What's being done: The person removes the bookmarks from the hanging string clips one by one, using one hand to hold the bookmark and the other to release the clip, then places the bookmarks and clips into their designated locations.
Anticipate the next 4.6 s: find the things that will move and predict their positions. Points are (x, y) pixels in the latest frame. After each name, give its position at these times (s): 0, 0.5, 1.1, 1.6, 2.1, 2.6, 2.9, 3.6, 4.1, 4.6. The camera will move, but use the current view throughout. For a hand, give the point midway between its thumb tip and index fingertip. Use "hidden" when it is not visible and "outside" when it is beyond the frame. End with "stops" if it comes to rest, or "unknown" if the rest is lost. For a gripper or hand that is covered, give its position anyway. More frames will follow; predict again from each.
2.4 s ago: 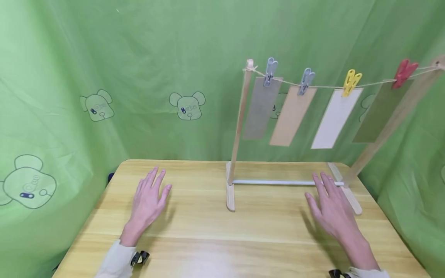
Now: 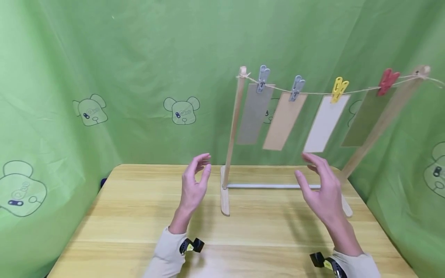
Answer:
left hand: (221, 160) (229, 157) (241, 156) (243, 152) (247, 147) (248, 143) (250, 143) (254, 142) stops
right hand: (309, 163) (306, 155) (306, 143) (301, 129) (300, 123) (301, 117) (299, 115) (294, 99) (290, 83) (287, 67)

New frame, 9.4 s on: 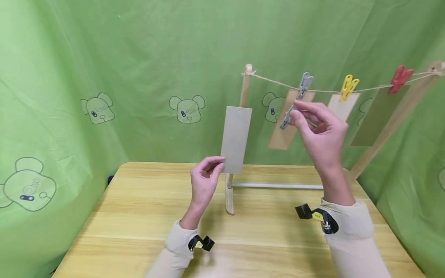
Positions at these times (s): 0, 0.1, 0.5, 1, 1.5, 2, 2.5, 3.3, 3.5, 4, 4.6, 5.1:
gray paper bookmark: (236, 140) (234, 141) (229, 144) (226, 145) (218, 145) (211, 149) (204, 150) (200, 153) (201, 155) (202, 161) (205, 167) (207, 175)
gray plastic clothespin: (289, 117) (288, 120) (291, 133) (290, 146) (288, 155) (287, 161) (285, 164) (284, 168) (282, 169) (278, 173) (273, 177) (269, 183)
left hand: (234, 161) (233, 162) (229, 164) (226, 165) (218, 165) (213, 168) (207, 169) (203, 171) (204, 172) (206, 176) (210, 181) (211, 189)
right hand: (305, 109) (305, 112) (308, 125) (304, 140) (299, 151) (298, 158) (295, 160) (293, 166) (291, 167) (286, 169) (282, 173) (278, 179)

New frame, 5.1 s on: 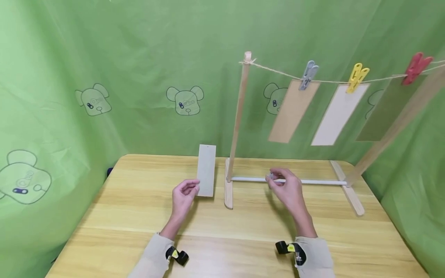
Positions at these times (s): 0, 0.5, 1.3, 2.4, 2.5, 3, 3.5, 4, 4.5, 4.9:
gray paper bookmark: (206, 170) (206, 176) (205, 183) (207, 187) stops
gray plastic clothespin: (270, 178) (266, 182) (262, 189) (262, 193) (263, 193) (263, 194) hidden hidden hidden (263, 201)
left hand: (210, 184) (210, 187) (211, 192) (214, 195) (214, 195) (214, 194) (216, 196) (217, 198) (218, 194) (221, 187)
right hand: (279, 174) (275, 179) (271, 185) (271, 189) (271, 189) (271, 192) (271, 193) (271, 193) (273, 188) (278, 182)

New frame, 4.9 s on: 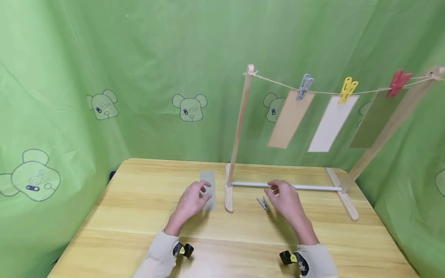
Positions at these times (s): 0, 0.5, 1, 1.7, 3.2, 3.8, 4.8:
left hand: (222, 190) (230, 178) (238, 169) (242, 165) (258, 155) (265, 151) (278, 144)
right hand: (277, 186) (284, 177) (290, 171) (297, 168) (315, 142) (322, 129) (330, 104)

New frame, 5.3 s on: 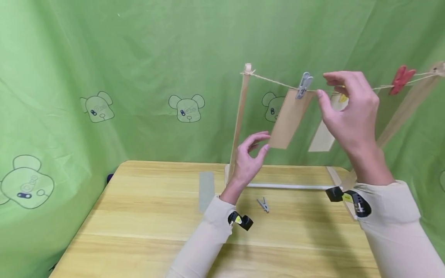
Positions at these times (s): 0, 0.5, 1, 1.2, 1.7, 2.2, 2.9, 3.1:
gray plastic clothespin: (304, 85) (304, 85) (304, 84) (304, 84) (302, 85) (302, 87) (311, 75) (314, 72)
right hand: (332, 85) (325, 79) (318, 78) (317, 77) (315, 76) (314, 76) (326, 65) (331, 61)

